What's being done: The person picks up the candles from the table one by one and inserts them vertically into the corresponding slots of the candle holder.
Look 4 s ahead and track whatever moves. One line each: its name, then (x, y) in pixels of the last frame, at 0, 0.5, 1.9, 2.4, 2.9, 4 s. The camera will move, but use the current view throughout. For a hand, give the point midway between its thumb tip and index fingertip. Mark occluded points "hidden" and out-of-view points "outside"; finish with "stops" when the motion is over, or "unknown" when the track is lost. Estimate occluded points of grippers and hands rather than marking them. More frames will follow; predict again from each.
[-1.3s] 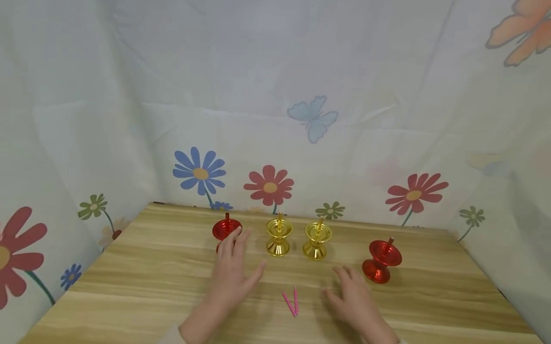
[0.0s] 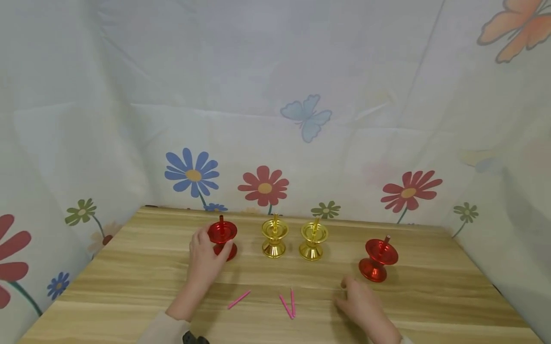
thin pink candle: hidden hidden (343, 297) (343, 297) (339, 293) (304, 258)
right hand: (332, 291) (341, 294) (342, 301) (341, 301) (335, 296) (296, 259)

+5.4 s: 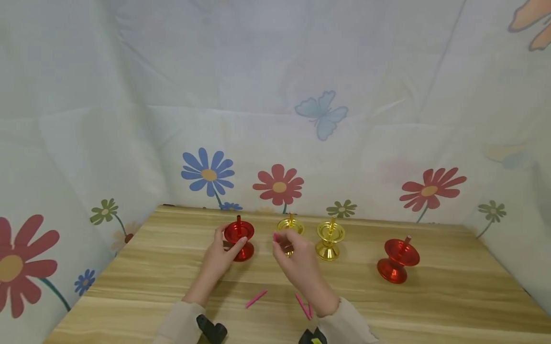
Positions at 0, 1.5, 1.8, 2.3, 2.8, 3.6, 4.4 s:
thin pink candle: (276, 237) (255, 219) (255, 220) (253, 221) (254, 221) (245, 210) (240, 212)
right hand: (267, 239) (246, 219) (246, 221) (246, 224) (245, 222) (239, 209) (233, 214)

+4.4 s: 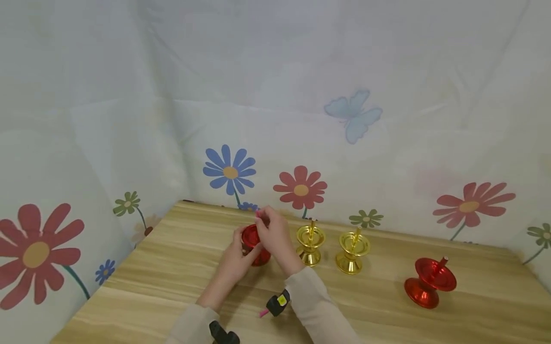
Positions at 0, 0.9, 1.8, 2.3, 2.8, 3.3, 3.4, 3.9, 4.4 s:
thin pink candle: hidden (329, 322) (335, 311) (334, 310) (331, 258) (324, 215) (321, 216) (318, 213) (317, 215)
left hand: (250, 233) (265, 215) (302, 225) (307, 228) stops
right hand: (252, 216) (292, 236) (332, 313) (335, 310) (327, 259) (314, 216) (314, 211) stops

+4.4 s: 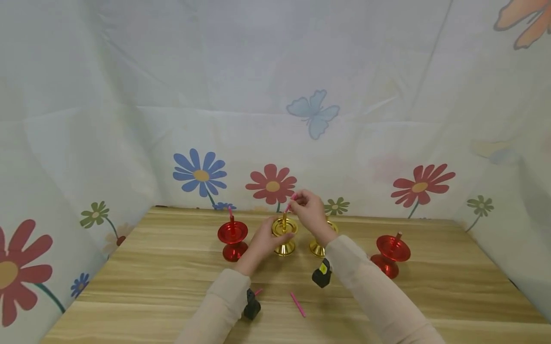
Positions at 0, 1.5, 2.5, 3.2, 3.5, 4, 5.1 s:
thin pink candle: (257, 293) (257, 293) (257, 293) (256, 290) (255, 293) (253, 290) (322, 219)
left hand: (280, 223) (280, 223) (258, 275) (250, 297) (247, 295) (249, 293) (321, 223)
right hand: (285, 201) (281, 204) (326, 212) (319, 226) stops

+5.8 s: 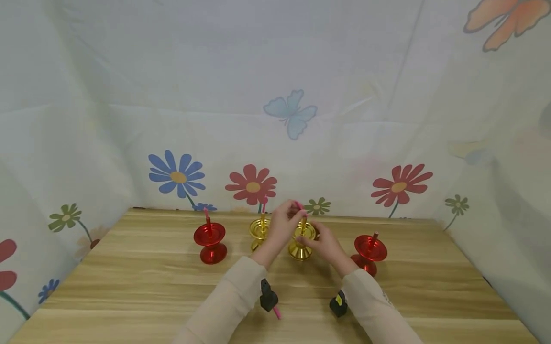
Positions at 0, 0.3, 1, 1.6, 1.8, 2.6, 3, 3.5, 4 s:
thin pink candle: (276, 312) (276, 312) (276, 312) (276, 312) (276, 312) (276, 312) (273, 314) (273, 303) (273, 292)
left hand: (299, 209) (298, 210) (301, 212) (298, 220) (295, 238) (270, 294) (264, 301) stops
right hand: (295, 227) (294, 229) (294, 229) (297, 226) (302, 224) (360, 231) (363, 239) stops

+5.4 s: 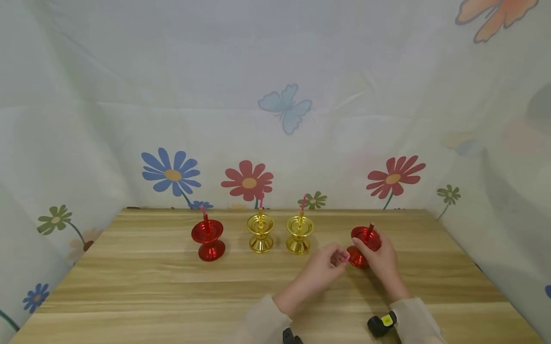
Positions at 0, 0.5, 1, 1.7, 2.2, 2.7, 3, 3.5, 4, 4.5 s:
thin pink candle: (345, 260) (353, 243) (360, 226) (370, 211) stops
left hand: (340, 260) (347, 242) (353, 224) (366, 208) (367, 207) (366, 208) (365, 208) (368, 208) (368, 212) (366, 213)

